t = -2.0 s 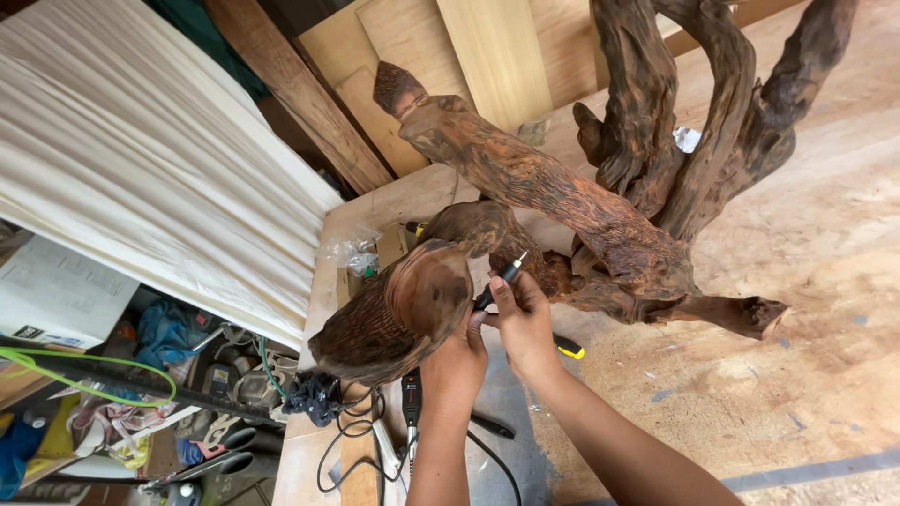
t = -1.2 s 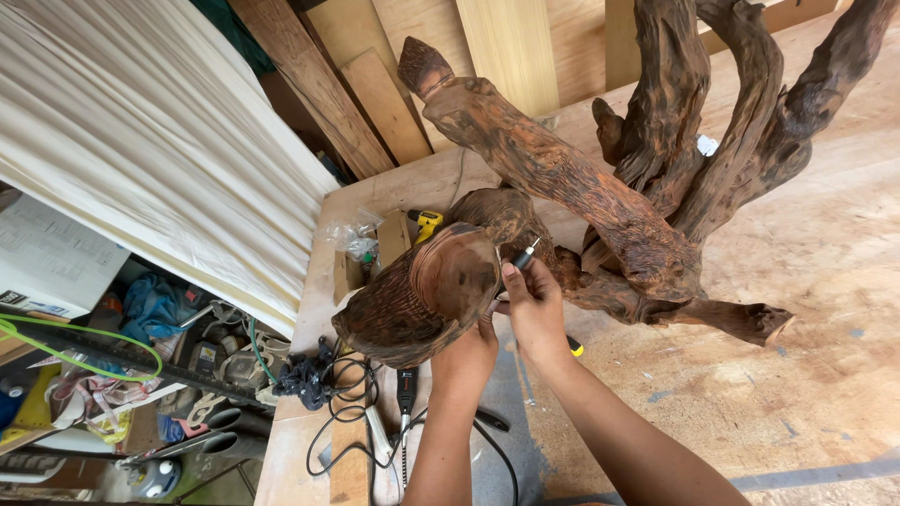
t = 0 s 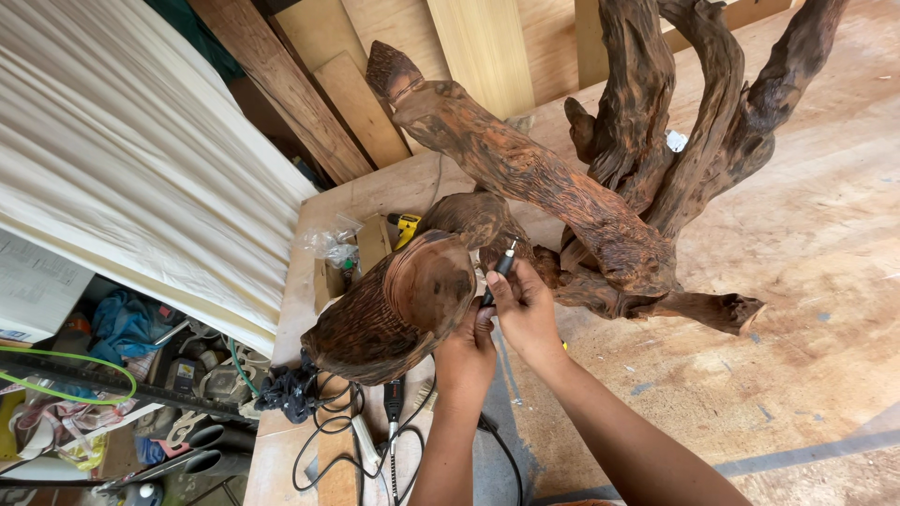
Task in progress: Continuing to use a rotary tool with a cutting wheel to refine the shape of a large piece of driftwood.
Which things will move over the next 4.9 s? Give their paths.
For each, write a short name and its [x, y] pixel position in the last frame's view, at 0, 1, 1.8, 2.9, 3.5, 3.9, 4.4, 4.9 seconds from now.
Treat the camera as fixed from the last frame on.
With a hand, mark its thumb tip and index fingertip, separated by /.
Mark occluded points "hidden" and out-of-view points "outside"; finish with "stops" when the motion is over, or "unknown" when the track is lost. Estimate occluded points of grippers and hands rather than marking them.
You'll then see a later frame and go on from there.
left hand: [487, 315]/[481, 304] [483, 311]/[481, 301] [480, 317]/[479, 308] [473, 311]/[470, 296] [471, 327]/[458, 320] [461, 319]/[445, 289] [458, 316]/[440, 284] [450, 317]/[438, 292]
right hand: [500, 281]/[495, 276] [498, 281]/[493, 275] [496, 281]/[490, 273] [495, 288]/[489, 282] [483, 279]/[479, 273] stops

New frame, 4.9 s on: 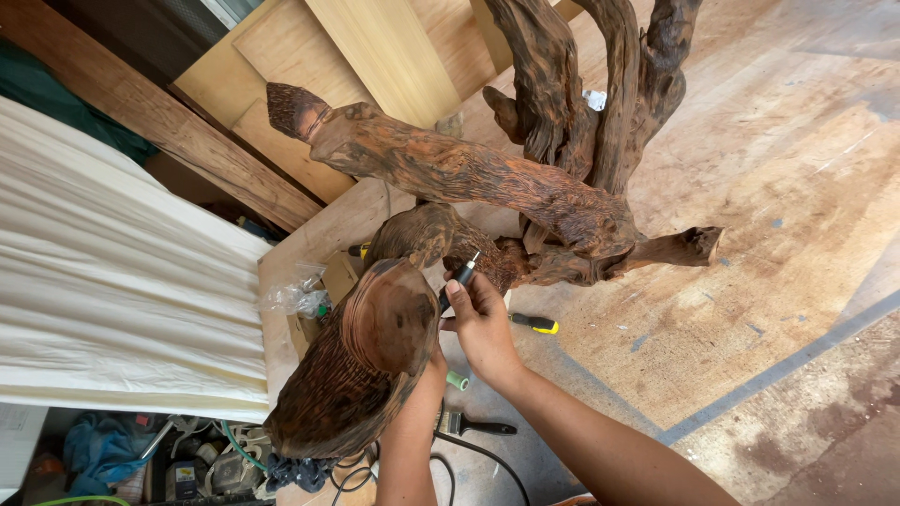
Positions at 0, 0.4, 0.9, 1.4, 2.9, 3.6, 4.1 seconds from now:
left hand: [431, 337]/[412, 315] [431, 331]/[405, 312] [431, 332]/[418, 309] [427, 332]/[402, 308] [427, 328]/[422, 311] [442, 335]/[440, 323] [442, 335]/[440, 319]

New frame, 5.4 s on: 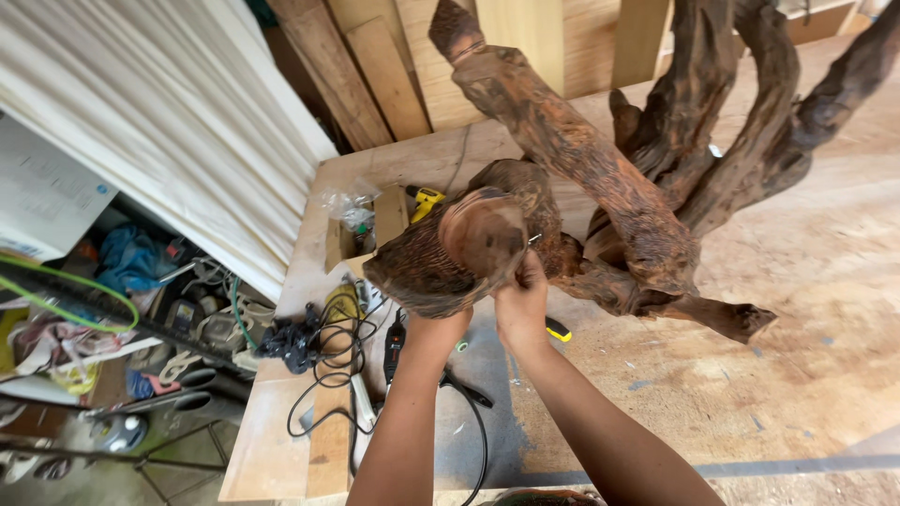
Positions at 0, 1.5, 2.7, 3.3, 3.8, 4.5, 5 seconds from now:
black rotary tool handpiece: [523, 254] [517, 249] [516, 237] [509, 244] stops
left hand: [477, 279]/[457, 241] [509, 275]/[517, 248] [510, 252]/[520, 233] [498, 265]/[501, 244] [505, 271]/[511, 248] [509, 269]/[514, 247] [515, 268]/[514, 246]
right hand: [498, 271]/[502, 255] [508, 261]/[507, 250] [511, 247]/[507, 236] [508, 253]/[504, 241] stops

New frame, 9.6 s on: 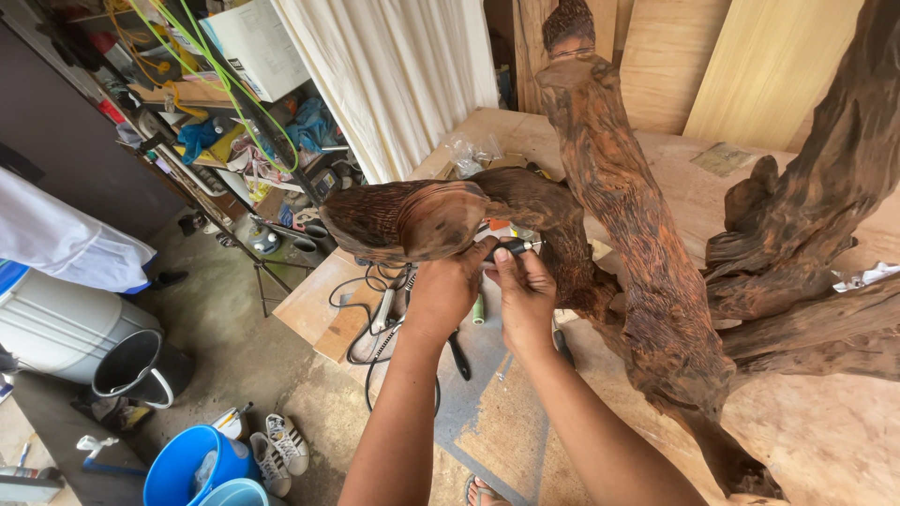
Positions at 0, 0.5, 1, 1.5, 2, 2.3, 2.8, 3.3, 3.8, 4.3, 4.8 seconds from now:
black rotary tool handpiece: [508, 249] [508, 243] [505, 246] [503, 244] [506, 241] [509, 241] [507, 255] [503, 247] [502, 254] [523, 292] [517, 261]
left hand: [489, 262]/[507, 241] [489, 258]/[513, 232] [486, 262]/[506, 236] [487, 259]/[509, 231] [489, 255]/[508, 229] [489, 252]/[518, 226] [485, 281]/[500, 259] [483, 266]/[506, 239] [479, 282]/[494, 256] [515, 324]/[515, 296] [486, 295]/[502, 265]
right hand: [503, 258]/[506, 246] [499, 253]/[502, 240] [496, 252]/[499, 240] [495, 253]/[496, 243] [496, 247]/[498, 240] [500, 248]/[501, 241] [503, 266]/[504, 257] [502, 252]/[499, 247] [496, 260]/[494, 251] [522, 302]/[521, 295] [518, 266]/[511, 266]

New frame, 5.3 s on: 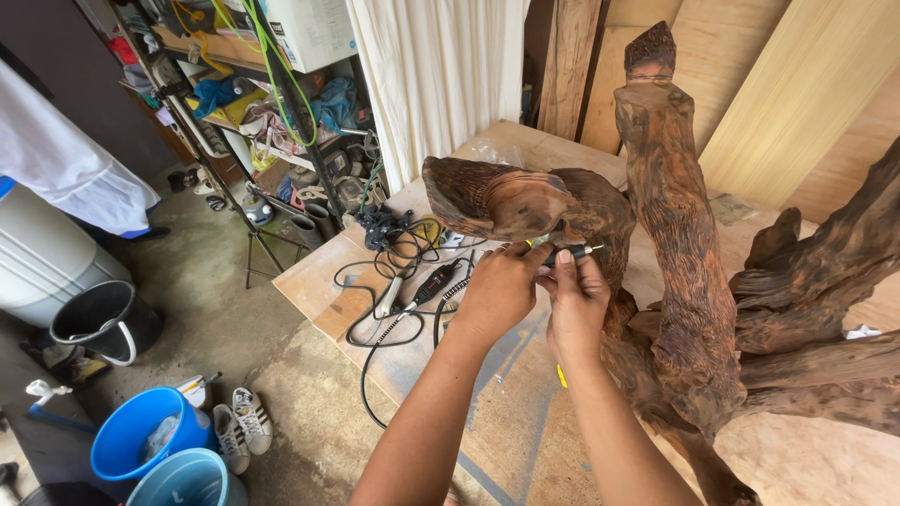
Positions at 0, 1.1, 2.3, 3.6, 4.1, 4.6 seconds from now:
black rotary tool handpiece: [567, 253] [569, 258] [578, 263] [586, 267] stops
left hand: [532, 283]/[553, 255] [540, 283]/[557, 260] [541, 279]/[565, 256] [564, 280]/[585, 259] [559, 282]/[575, 261] [550, 279]/[569, 263]
right hand: [567, 258]/[558, 258] [569, 261]/[560, 265] [566, 264]/[555, 271] [578, 269]/[568, 266] [583, 271]/[569, 266] [575, 262]/[562, 281]

